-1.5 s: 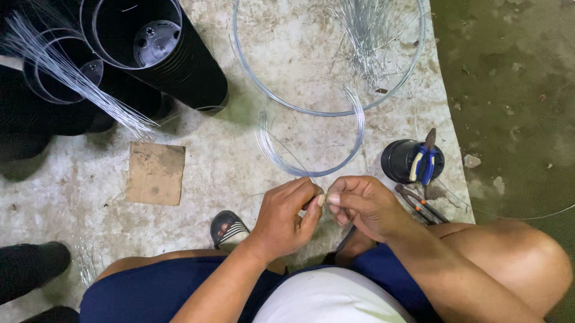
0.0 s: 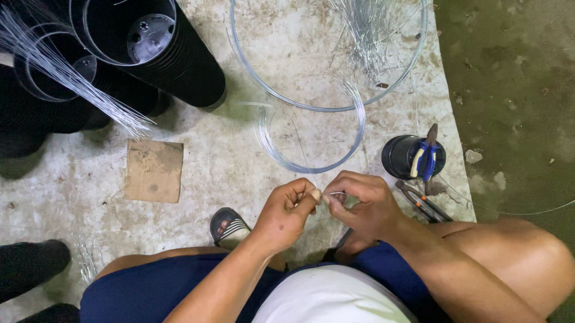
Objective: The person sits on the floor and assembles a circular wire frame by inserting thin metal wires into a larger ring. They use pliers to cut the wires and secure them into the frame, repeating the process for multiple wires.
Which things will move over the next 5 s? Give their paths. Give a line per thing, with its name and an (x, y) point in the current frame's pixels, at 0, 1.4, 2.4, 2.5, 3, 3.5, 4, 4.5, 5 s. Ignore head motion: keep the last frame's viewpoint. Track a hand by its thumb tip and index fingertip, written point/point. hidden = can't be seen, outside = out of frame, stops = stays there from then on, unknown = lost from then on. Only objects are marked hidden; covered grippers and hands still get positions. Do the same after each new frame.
thin metal wire with looped end: (325, 195) (332, 190) (325, 171) (323, 170) (321, 170) (288, 159) (201, 139) (215, 132) (287, 148)
thin metal wire: hidden hidden hidden hidden hidden hidden (142, 113) (184, 114) (311, 168)
left hand: (320, 194)/(320, 205) (324, 196)/(325, 198) (318, 177)/(323, 174) (317, 175)/(323, 173) (312, 176)/(317, 178) (273, 170)/(277, 166) (200, 155)/(206, 151) (214, 151)/(218, 146) (281, 157)/(282, 155)
right hand: (329, 202)/(329, 196) (342, 194)/(340, 191) (333, 173)/(328, 176) (331, 175)/(327, 179) (337, 164)/(334, 170) (321, 130)/(306, 139) (159, 123)/(166, 119) (211, 128)/(218, 130) (326, 174)/(325, 168)

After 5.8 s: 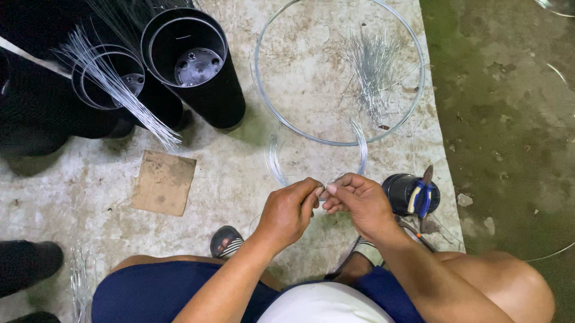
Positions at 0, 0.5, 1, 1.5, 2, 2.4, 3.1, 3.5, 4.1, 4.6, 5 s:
thin metal wire: (327, 188) (330, 184) (328, 184) (326, 187) (330, 185) (332, 177) (335, 187) (333, 191) (336, 192) (334, 192) (324, 194)
left hand: (317, 192)/(320, 191) (318, 191)/(320, 199) (317, 188)/(320, 196) (317, 192)/(318, 195) (320, 193)/(322, 201) (321, 196)/(320, 184) (320, 199)/(322, 191) (321, 201)/(322, 194) (318, 205)/(322, 196) (321, 209)/(325, 199) (315, 201)/(318, 199)
right hand: (333, 187)/(331, 188) (335, 188)/(331, 181) (337, 187)/(332, 185) (329, 192)/(326, 195) (337, 188)/(337, 187) (336, 185)/(336, 188) (356, 182)/(350, 184) (350, 184)/(343, 186) (345, 193)/(338, 189) (341, 196)/(340, 196) (327, 203)/(329, 197)

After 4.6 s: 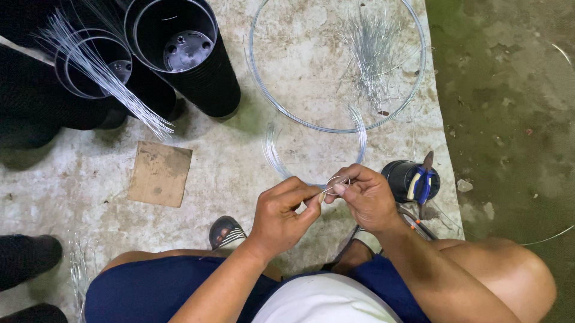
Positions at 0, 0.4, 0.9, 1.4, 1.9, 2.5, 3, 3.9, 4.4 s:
thin metal wire with looped end: (326, 189) (318, 188) (317, 191) (337, 219) (321, 193) (320, 193) (334, 223) (319, 196) (324, 215)
thin metal wire: (332, 183) (322, 185) (319, 191) (341, 222) (325, 194) (321, 194) (337, 225) (320, 197) (327, 217)
left hand: (319, 201)/(323, 190) (313, 192)/(315, 190) (315, 195)/(315, 190) (326, 228)/(331, 219) (315, 201)/(317, 193) (316, 200)/(316, 191) (323, 233)/(328, 224) (314, 202)/(314, 194) (316, 223)/(318, 218)
right hand: (339, 187)/(338, 187) (325, 195)/(327, 188) (331, 203)/(324, 194) (341, 207)/(337, 208) (330, 203)/(325, 202) (326, 202)/(329, 199) (341, 215)/(340, 214) (326, 207)/(330, 202) (332, 212)/(333, 206)

